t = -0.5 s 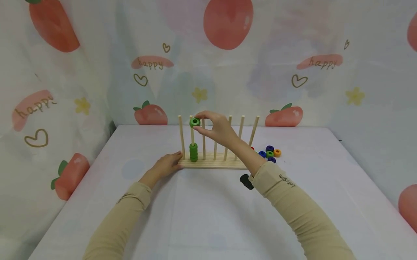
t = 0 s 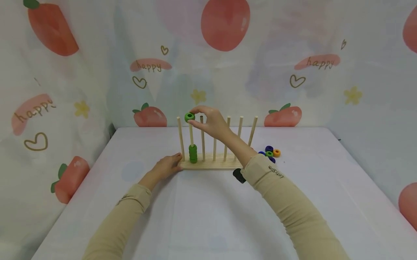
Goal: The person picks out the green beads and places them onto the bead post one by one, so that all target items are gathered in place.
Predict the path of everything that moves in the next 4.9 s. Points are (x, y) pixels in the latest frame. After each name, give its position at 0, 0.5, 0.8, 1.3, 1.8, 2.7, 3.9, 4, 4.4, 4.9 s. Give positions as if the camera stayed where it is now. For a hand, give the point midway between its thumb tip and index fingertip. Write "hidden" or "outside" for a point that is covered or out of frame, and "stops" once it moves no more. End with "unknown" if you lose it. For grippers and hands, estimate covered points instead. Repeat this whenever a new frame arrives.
green wooden bead: (190, 117) (190, 114) (191, 113) (190, 116) (192, 143) stops
right hand: (197, 118) (197, 114) (198, 114) (197, 116) (197, 116) (196, 117) (201, 114) (203, 115) (216, 118) (229, 125)

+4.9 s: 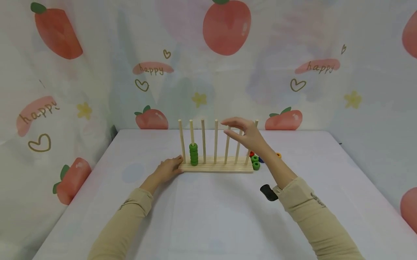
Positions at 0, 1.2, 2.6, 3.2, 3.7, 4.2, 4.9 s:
right hand: (230, 128) (258, 158) (262, 164) stops

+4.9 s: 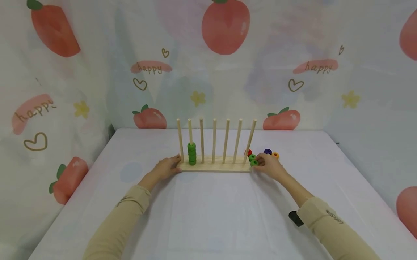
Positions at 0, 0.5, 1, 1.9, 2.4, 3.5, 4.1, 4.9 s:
green wooden bead: (254, 163) (248, 162) (239, 160) (225, 153) (215, 148) (195, 127) (191, 114) (190, 115)
right hand: (260, 164) (254, 163) (245, 160) (231, 152) (222, 149) (201, 128) (197, 115) (195, 117)

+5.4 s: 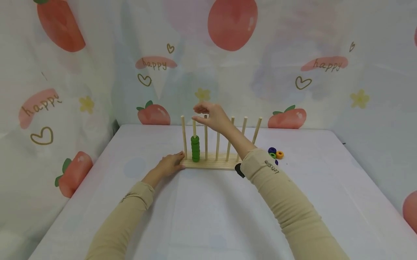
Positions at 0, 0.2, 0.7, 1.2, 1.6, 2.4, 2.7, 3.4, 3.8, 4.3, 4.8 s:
right hand: (200, 114) (201, 114) (204, 112) (208, 120) (221, 128) (252, 149) (267, 153) (270, 159) (268, 156) stops

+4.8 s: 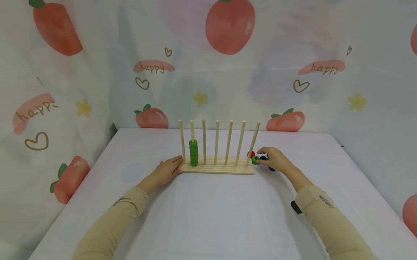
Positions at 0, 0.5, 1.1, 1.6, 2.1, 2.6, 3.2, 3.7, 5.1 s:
green wooden bead: (255, 160) (255, 160) (255, 159) (255, 158) (255, 155) (256, 161) (244, 171) (237, 173) (216, 155)
right hand: (264, 157) (262, 159) (261, 161) (261, 160) (261, 157) (262, 163) (251, 172) (243, 174) (222, 156)

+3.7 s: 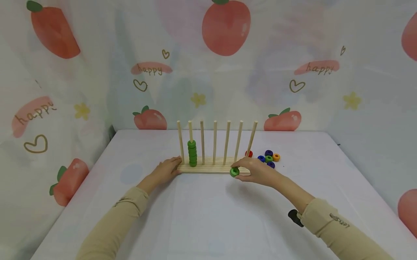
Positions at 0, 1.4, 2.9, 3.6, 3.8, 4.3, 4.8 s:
green wooden bead: (235, 172) (214, 155) (196, 125) (190, 119) (191, 139) stops
right hand: (241, 173) (220, 156) (203, 126) (197, 120) stops

